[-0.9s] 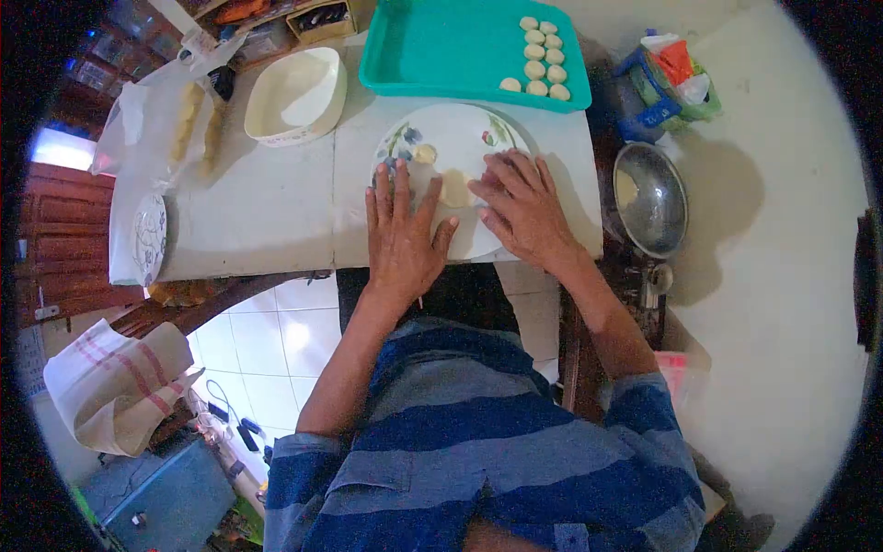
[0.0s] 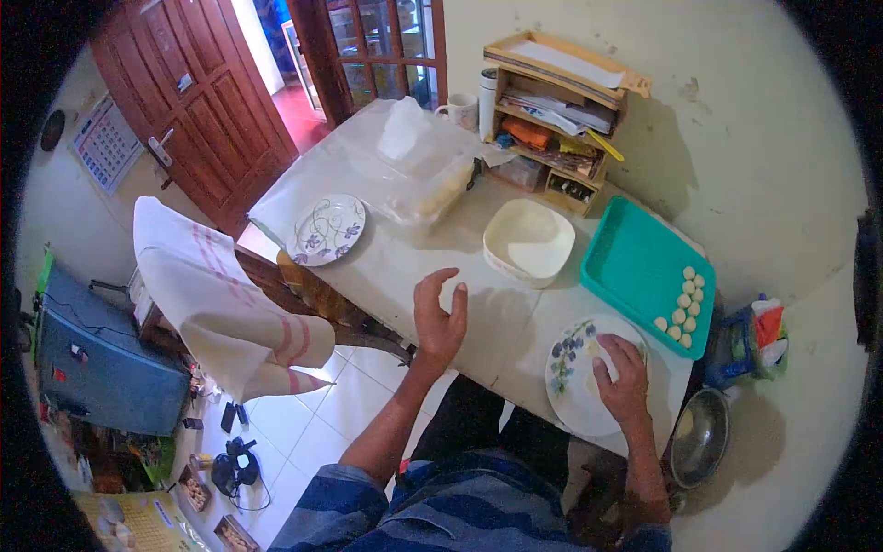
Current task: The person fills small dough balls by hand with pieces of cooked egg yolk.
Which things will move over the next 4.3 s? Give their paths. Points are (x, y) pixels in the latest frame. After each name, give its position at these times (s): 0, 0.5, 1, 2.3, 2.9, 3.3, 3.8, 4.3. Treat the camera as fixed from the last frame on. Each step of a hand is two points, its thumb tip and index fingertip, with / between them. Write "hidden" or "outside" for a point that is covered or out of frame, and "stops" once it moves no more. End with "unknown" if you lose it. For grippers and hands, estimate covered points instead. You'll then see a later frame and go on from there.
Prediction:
clear plastic container: (411, 168) (412, 161) (421, 153) (491, 325) (494, 322) (496, 327) stops
piece of cooked egg yolk: hidden hidden hidden (462, 397) (462, 392) (462, 394) (461, 388) (469, 371)
left hand: (462, 290)/(454, 274) (442, 290)/(432, 274) (390, 255)/(380, 239) (445, 400)/(442, 355) (452, 401)/(451, 353) (453, 403)/(450, 356) stops
right hand: (599, 362)/(601, 339) (485, 145)/(492, 135) (474, 165)/(475, 171) (478, 402)/(471, 394) (463, 398)/(450, 378) (471, 396)/(451, 384) (472, 390)/(455, 377) (476, 375)/(468, 358)

